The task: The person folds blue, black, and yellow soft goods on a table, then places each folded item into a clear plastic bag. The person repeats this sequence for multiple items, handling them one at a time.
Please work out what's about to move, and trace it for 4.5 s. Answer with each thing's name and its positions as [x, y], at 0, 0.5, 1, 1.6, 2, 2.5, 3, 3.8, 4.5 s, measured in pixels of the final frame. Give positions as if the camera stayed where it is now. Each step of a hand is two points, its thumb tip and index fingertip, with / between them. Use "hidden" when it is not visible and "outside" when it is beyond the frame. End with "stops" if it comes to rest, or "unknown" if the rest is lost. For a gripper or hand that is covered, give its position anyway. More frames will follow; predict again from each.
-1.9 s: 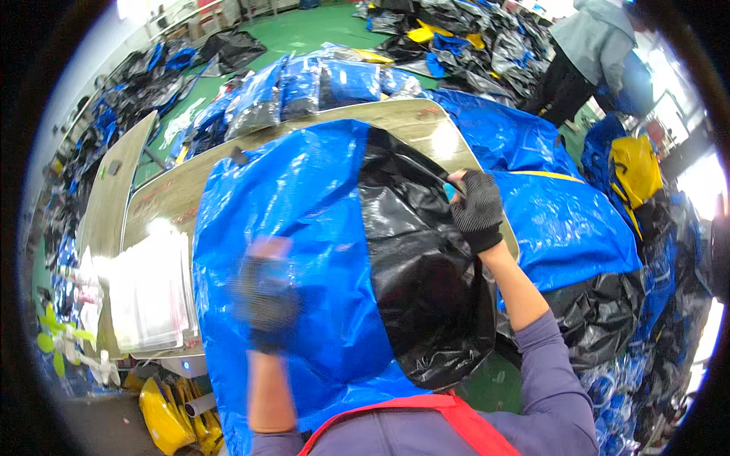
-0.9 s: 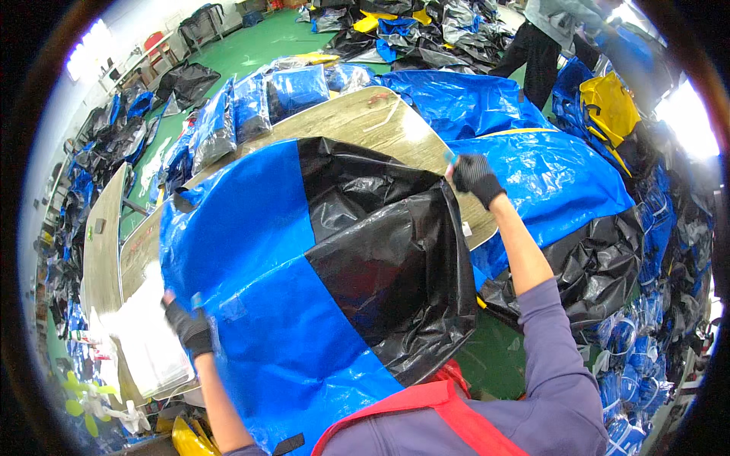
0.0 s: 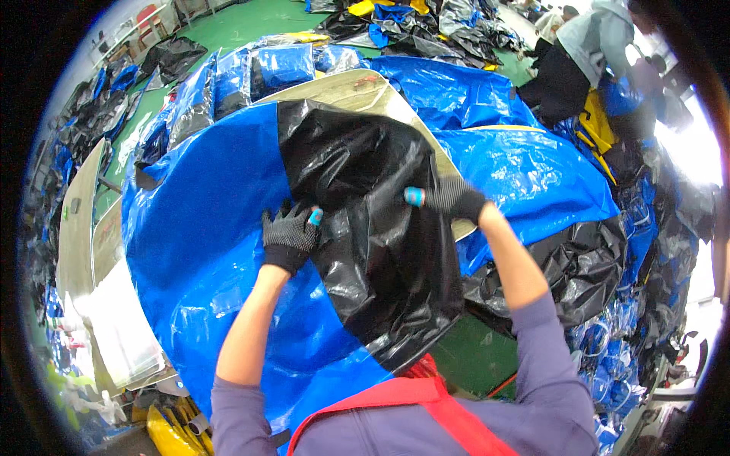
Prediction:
blue and black tarp bag: [294, 251] [297, 263] [278, 289] [288, 261] [298, 252] [294, 229] [308, 268] [312, 285] [302, 276]
left hand: [321, 218]/[317, 204] [318, 240]/[303, 210] [221, 437]/[214, 435] [424, 364]/[443, 340] [181, 185]/[180, 188] [240, 213]/[221, 186] [235, 233]/[237, 222] [288, 236]/[283, 198] [317, 224]/[307, 190]
right hand: [406, 194]/[414, 185] [345, 199]/[334, 166] [363, 181]/[359, 145] unknown

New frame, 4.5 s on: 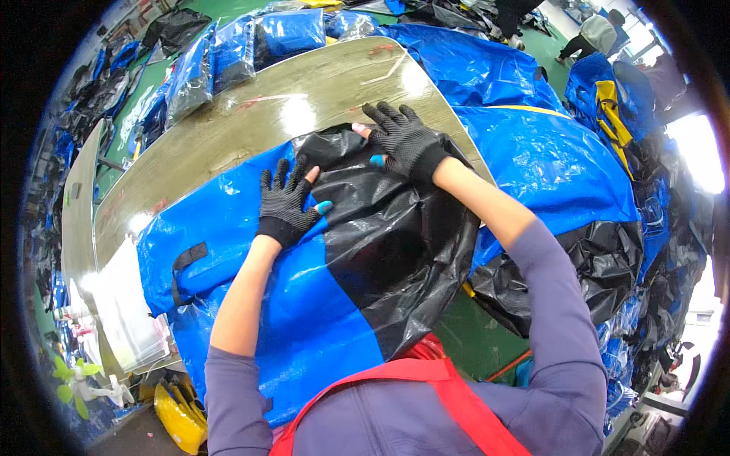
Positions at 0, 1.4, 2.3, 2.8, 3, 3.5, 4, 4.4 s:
blue and black tarp bag: [308, 262] [267, 207] [313, 189] [279, 224] [294, 235] [299, 229] [304, 223] [302, 222]
left hand: [325, 204]/[314, 168] [203, 349]/[197, 324] [343, 226]/[357, 205] [180, 340]/[181, 335] [189, 343]/[182, 331] [234, 278]/[231, 249] [323, 209]/[324, 182] [311, 204]/[312, 182]
right hand: [377, 172]/[363, 137] [420, 132]/[417, 121] [393, 158]/[404, 155] [395, 160]/[415, 161] [402, 182]/[416, 174] [382, 177]/[403, 174] [378, 170]/[403, 173] [381, 161]/[379, 126]

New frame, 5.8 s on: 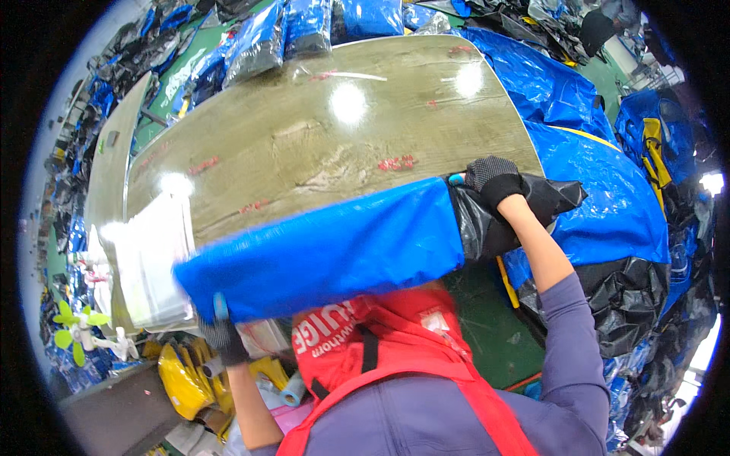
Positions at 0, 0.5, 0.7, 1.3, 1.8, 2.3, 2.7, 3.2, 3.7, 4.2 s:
blue and black tarp bag: [371, 245] [394, 237] [404, 238] [355, 255] [353, 260] [344, 265] [339, 267] [395, 228] [402, 228] [416, 272]
left hand: [218, 308]/[213, 293] [376, 263]/[358, 219] [426, 251]/[404, 203] [468, 255]/[460, 213] [400, 245]/[388, 210] [261, 299]/[223, 292] [247, 332]/[240, 310] [464, 255]/[459, 222] [445, 242]/[460, 199] [408, 219]/[418, 190]
right hand: [452, 178]/[475, 179] [475, 178]/[481, 163] [501, 186]/[501, 166] [441, 247]/[450, 205] [406, 221]/[418, 184] [350, 260]/[341, 221] [350, 289]/[336, 262] [361, 286]/[354, 260] [420, 271]/[439, 223] [467, 269]/[459, 255]

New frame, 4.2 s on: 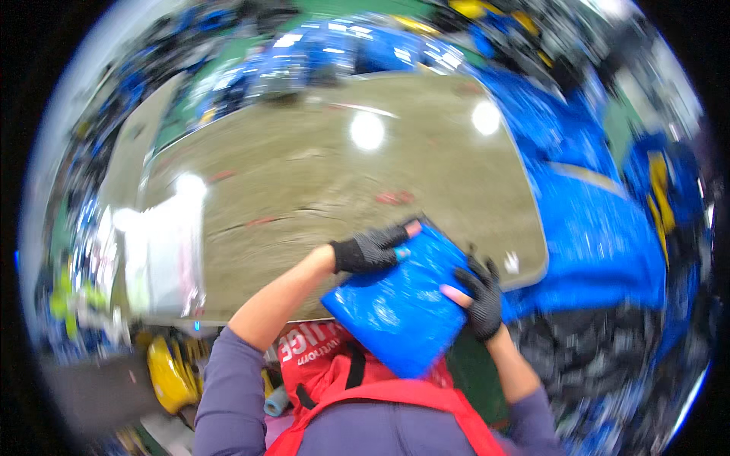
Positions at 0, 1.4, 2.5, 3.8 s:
blue and black tarp bag: [401, 299] [386, 248] [313, 340] [325, 347]
clear plastic bag: hidden [259, 251] [253, 252] [304, 265]
clear plastic bag: hidden [260, 244] [254, 238] [292, 218]
left hand: [399, 249]/[412, 222] [299, 261]/[292, 258] [276, 313]/[274, 307] [282, 336]/[269, 315]
right hand: [451, 301]/[443, 287] [424, 227]/[418, 219] [326, 246]/[343, 250] [353, 312]/[354, 296]

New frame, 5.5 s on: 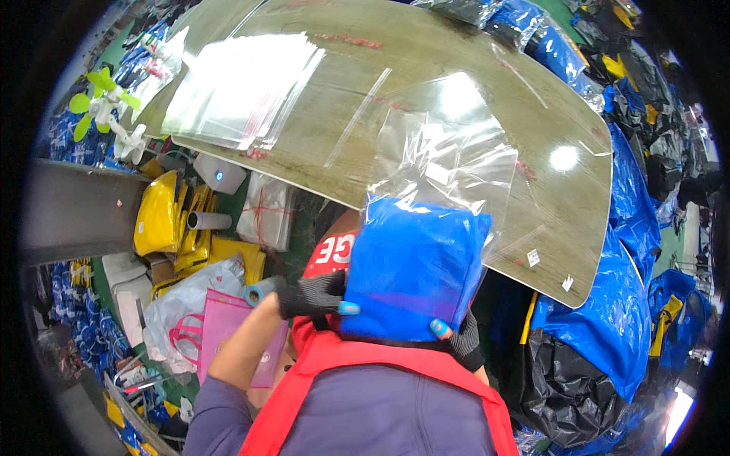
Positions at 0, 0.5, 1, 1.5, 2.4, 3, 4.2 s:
blue and black tarp bag: [413, 274] [411, 284] [408, 283] [407, 279] [423, 312] [397, 236] [393, 267]
clear plastic bag: [428, 217] [430, 234] [422, 248] [416, 258] [421, 327] [385, 269] [397, 251]
left hand: [366, 309]/[366, 290] [370, 301]/[365, 233] [350, 270]/[359, 245] [368, 279]/[373, 240] [373, 295]/[395, 273] [365, 219]/[343, 154] [372, 124]/[365, 130]
right hand: [431, 321]/[446, 291] [445, 309]/[450, 266] [435, 307]/[453, 259] [454, 285]/[451, 254] [488, 252]/[470, 234] [440, 238]/[488, 165] [464, 189]/[471, 187]

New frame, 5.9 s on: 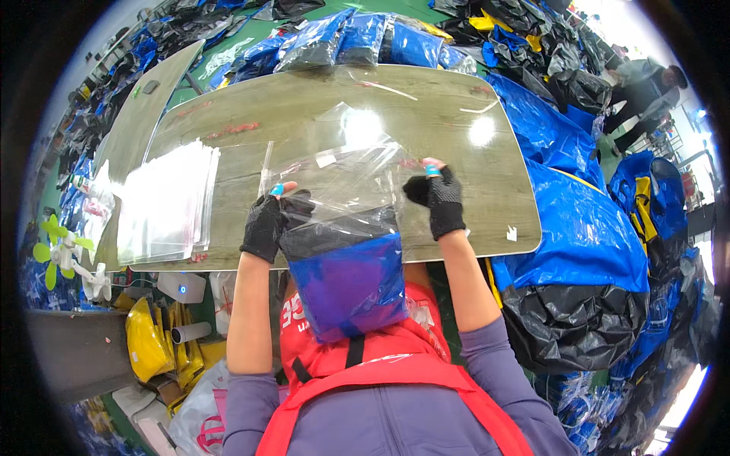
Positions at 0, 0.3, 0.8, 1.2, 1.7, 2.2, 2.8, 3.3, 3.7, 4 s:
blue and black tarp bag: [346, 276] [344, 275] [344, 272] [341, 270] [346, 273] [334, 285] [374, 14] hidden hidden hidden
clear plastic bag: [342, 251] [339, 244] [338, 247] [338, 244] [347, 264] [332, 270] [371, 15] hidden hidden hidden
blue and black tarp bag: [579, 268] [579, 268] [579, 268] [579, 268] [579, 268] [579, 268] [598, 265] [460, 133] [388, 181] [370, 197]
left hand: [286, 187]/[302, 190] [258, 179]/[279, 175] [285, 194]/[289, 182] [256, 183]/[269, 183] [259, 260]/[264, 255] [289, 276]/[284, 257] [354, 152]/[353, 130] [323, 148]/[332, 150] [210, 132]/[224, 134] [211, 179]/[207, 171]
right hand: [413, 171]/[417, 161] [390, 145]/[397, 125] [303, 176]/[303, 162] [405, 140]/[399, 135] [419, 258]/[398, 237] [374, 225]/[383, 207] [564, 257]/[564, 261] [440, 337]/[421, 328] [453, 266]/[446, 257] [492, 174]/[494, 173]

